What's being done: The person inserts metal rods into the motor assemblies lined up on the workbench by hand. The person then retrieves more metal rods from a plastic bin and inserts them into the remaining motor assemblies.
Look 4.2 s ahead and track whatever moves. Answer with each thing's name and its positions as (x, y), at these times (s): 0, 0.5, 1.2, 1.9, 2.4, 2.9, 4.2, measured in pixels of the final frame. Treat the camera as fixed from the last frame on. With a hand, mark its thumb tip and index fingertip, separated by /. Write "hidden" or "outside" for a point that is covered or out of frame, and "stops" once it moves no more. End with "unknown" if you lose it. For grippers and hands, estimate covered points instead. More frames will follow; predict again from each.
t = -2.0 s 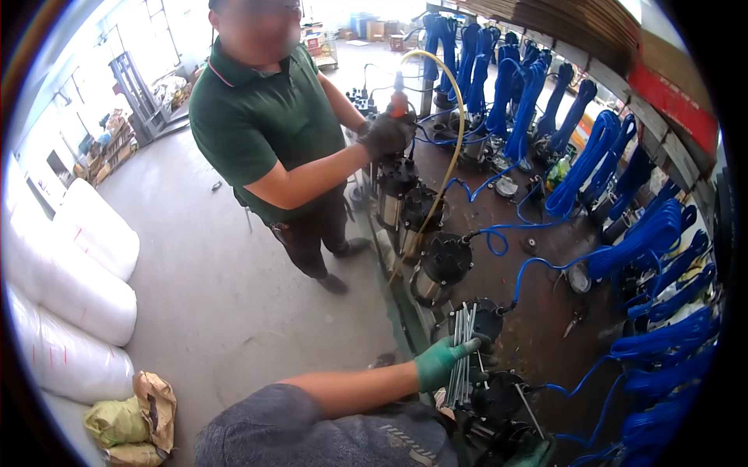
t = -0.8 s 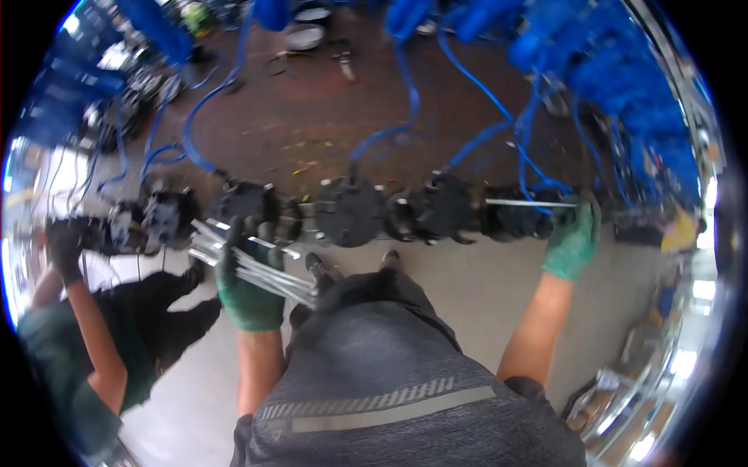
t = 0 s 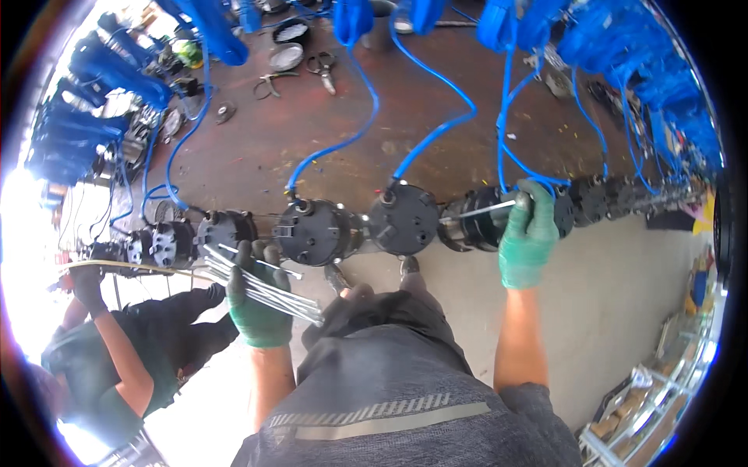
bundle of long metal rods: (262, 288) (252, 292) (217, 294) (222, 294) (245, 295) (288, 263) (326, 242)
long metal rod: hidden hidden hidden (256, 214) (428, 153) (520, 181) (495, 194)
left hand: (233, 273)/(245, 243) (228, 279)/(242, 247) (195, 283)/(207, 255) (202, 278)/(211, 257) (219, 278)/(230, 255) (266, 242)/(283, 216) (309, 219)/(328, 201)
right hand: (522, 195)/(520, 183) (449, 222)/(447, 203) (276, 286)/(285, 275) (272, 168)/(278, 159) (487, 119)/(486, 112) (582, 180)/(578, 170) (535, 188)/(531, 173)

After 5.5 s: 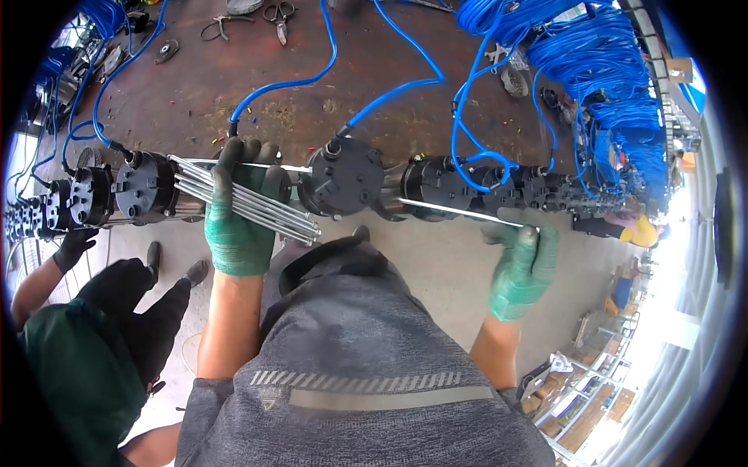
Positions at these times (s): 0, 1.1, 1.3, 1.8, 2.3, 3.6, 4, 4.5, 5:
bundle of long metal rods: (245, 202) (354, 207) (357, 201) (323, 188) (335, 189) (363, 181) (332, 185) (340, 189) (324, 190)
long metal rod: hidden hidden (450, 197) (511, 176) hidden hidden hidden hidden hidden
long metal rod: hidden hidden hidden hidden hidden (459, 172) (507, 211) (492, 211) hidden
left hand: (212, 172)/(244, 139) (318, 169)/(353, 137) (318, 154)/(351, 123) (290, 146)/(317, 124) (304, 152)/(329, 131) (339, 141)/(375, 125) (293, 148)/(334, 124) (303, 147)/(342, 122) (289, 148)/(321, 126)
right hand: (522, 227)/(514, 209) (415, 231)/(408, 221) (512, 216)/(501, 204) (537, 182)/(538, 171) (503, 169)/(502, 153) (533, 179)/(510, 164) (557, 211)/(555, 200) (528, 203)/(527, 191) (464, 234)/(457, 214)

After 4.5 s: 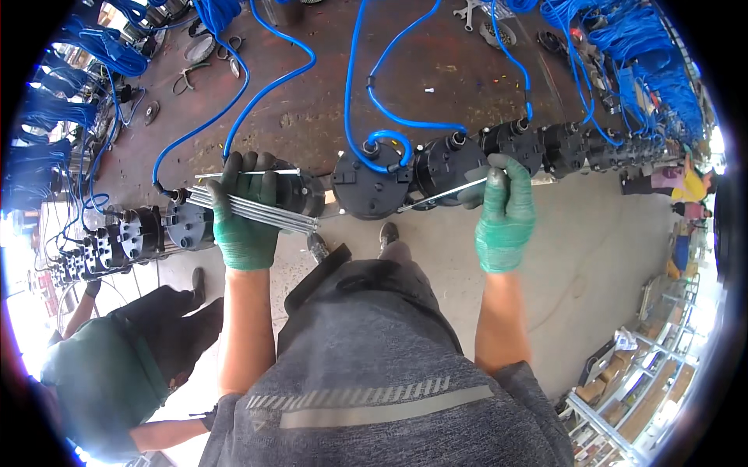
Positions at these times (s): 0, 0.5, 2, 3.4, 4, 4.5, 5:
bundle of long metal rods: (254, 210) (250, 212) (390, 203) (288, 186) (290, 189) (259, 216) (498, 259)
left hand: (210, 184)/(239, 150) (205, 187)/(235, 156) (355, 148)/(387, 131) (274, 165)/(296, 163) (275, 163)/(300, 162) (229, 193)/(266, 169) (514, 247)/(507, 227)
right hand: (493, 172)/(491, 157) (408, 228)/(389, 207) (490, 232)/(464, 227) (403, 186)/(402, 180) (406, 185)/(405, 175) (404, 232)/(403, 211) (505, 281)/(502, 269)

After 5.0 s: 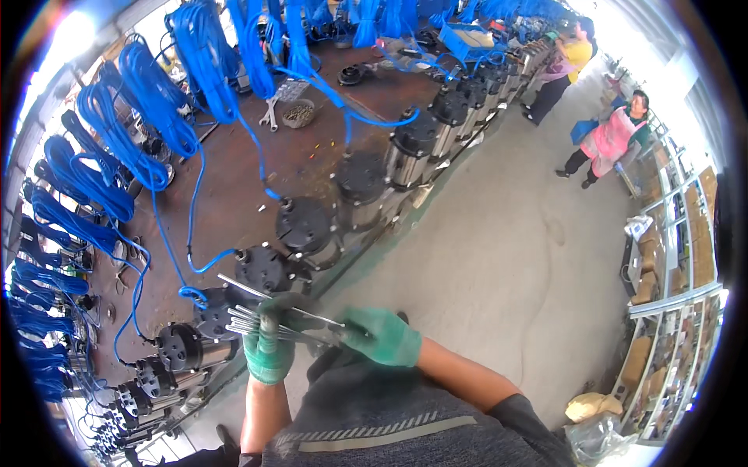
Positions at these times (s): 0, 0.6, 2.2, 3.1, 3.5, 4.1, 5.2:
bundle of long metal rods: (278, 329) (436, 249) (347, 180) (379, 149) (381, 208) (377, 203) (432, 131)
left hand: (264, 319)/(294, 297) (449, 240)/(461, 235) (318, 165)/(321, 163) (338, 159)/(346, 134) (343, 227)/(346, 200) (345, 199)/(350, 185) (413, 123)/(401, 109)
right hand: (345, 331)/(338, 324) (462, 271)/(449, 262) (463, 66)/(461, 68) (446, 132)/(426, 121) (422, 189)/(409, 184) (453, 108)/(446, 104) (527, 64)/(525, 61)

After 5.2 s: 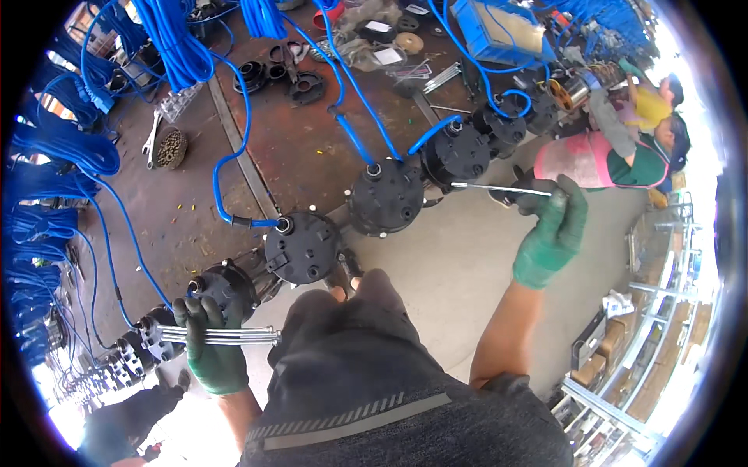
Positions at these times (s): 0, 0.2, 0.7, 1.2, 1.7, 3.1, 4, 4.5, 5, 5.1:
bundle of long metal rods: (220, 336) (223, 317) (268, 304) (414, 252) (395, 251) (372, 216) (368, 218) (369, 216) (382, 211) (391, 210)
long metal rod: hidden hidden hidden hidden hidden hidden hidden hidden (518, 131) (533, 103)
left hand: (191, 326)/(176, 299) (198, 305)/(188, 279) (242, 301)/(233, 270) (401, 247)/(379, 209) (382, 238)/(359, 199) (354, 206)/(348, 167) (350, 210)/(342, 169) (349, 218)/(333, 159) (366, 215)/(350, 158) (373, 213)/(355, 158)
right hand: (561, 192)/(562, 174) (539, 185)/(541, 169) (513, 176)/(506, 160) (488, 171)/(471, 173) (464, 179)/(440, 169) (466, 131)/(463, 119) (456, 107)/(450, 98) (447, 172)/(441, 157) (572, 115)/(559, 106) (577, 100)/(568, 92)

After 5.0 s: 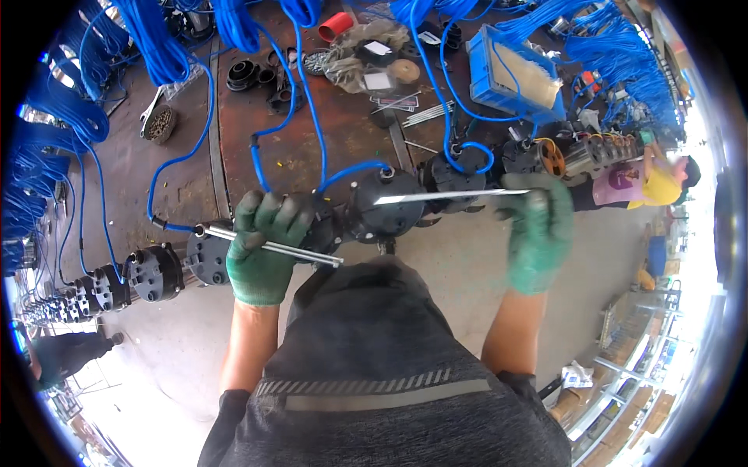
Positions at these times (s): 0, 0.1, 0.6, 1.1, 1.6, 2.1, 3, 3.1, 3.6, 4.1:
bundle of long metal rods: (275, 246) (286, 247) (288, 245) (296, 240) (301, 242) (300, 234) (327, 232) (329, 233) (455, 152) hidden
long metal rod: (451, 195) (487, 165) (444, 156) hidden hidden hidden hidden hidden hidden hidden
left hand: (259, 245)/(257, 190) (269, 245)/(265, 190) (266, 243)/(252, 198) (278, 240)/(260, 191) (288, 242)/(272, 189) (289, 238)/(283, 183) (305, 235)/(300, 175) (310, 236)/(307, 175) (318, 213)/(318, 198) (322, 214)/(322, 201)
right hand: (525, 189)/(516, 175) (545, 171)/(538, 159) (470, 142)/(470, 131) (430, 147)/(413, 131) (373, 238)/(373, 229) (529, 190)/(518, 175) (397, 250)/(394, 224) (390, 253)/(391, 232) (492, 143)/(487, 128) (461, 138)/(456, 123)

